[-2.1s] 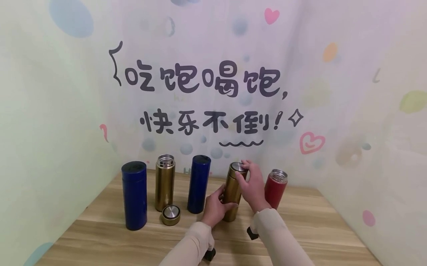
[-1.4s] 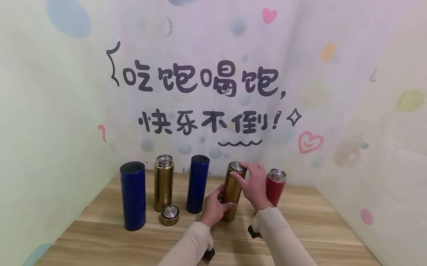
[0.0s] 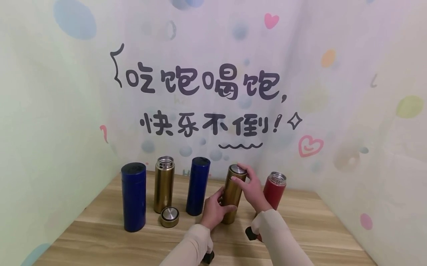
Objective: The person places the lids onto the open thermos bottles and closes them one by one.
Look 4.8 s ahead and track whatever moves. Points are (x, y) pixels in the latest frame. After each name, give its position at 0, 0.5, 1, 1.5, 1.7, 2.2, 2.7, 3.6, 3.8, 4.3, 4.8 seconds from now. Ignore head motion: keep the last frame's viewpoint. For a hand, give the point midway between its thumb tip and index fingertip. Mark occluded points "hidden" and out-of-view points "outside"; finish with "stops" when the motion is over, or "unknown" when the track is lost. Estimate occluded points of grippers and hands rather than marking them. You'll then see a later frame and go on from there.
left hand: (229, 194) (230, 194) (229, 194) (230, 195) (230, 194) (226, 193) (208, 191) (174, 184) (172, 183) (166, 177) (165, 176)
right hand: (234, 170) (233, 170) (233, 170) (233, 170) (234, 170) (235, 170) (237, 176) (197, 197) (191, 201) (178, 206) (169, 213)

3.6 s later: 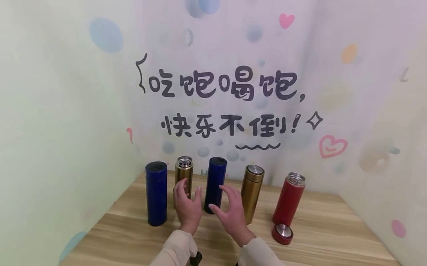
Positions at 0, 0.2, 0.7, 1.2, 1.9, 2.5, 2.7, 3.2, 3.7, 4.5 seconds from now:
gold thermos lid with steel top: (189, 213) (189, 213) (189, 213) (189, 213) (189, 213) (195, 209) (199, 205) (203, 196) (204, 186) (200, 170)
left hand: (193, 182) (190, 181) (185, 176) (184, 174) (184, 176) (185, 177) (186, 178) (187, 179) stops
right hand: (214, 195) (208, 199) (196, 203) (188, 209) (186, 212) (192, 211) (197, 205) (201, 194) (201, 183) (199, 169)

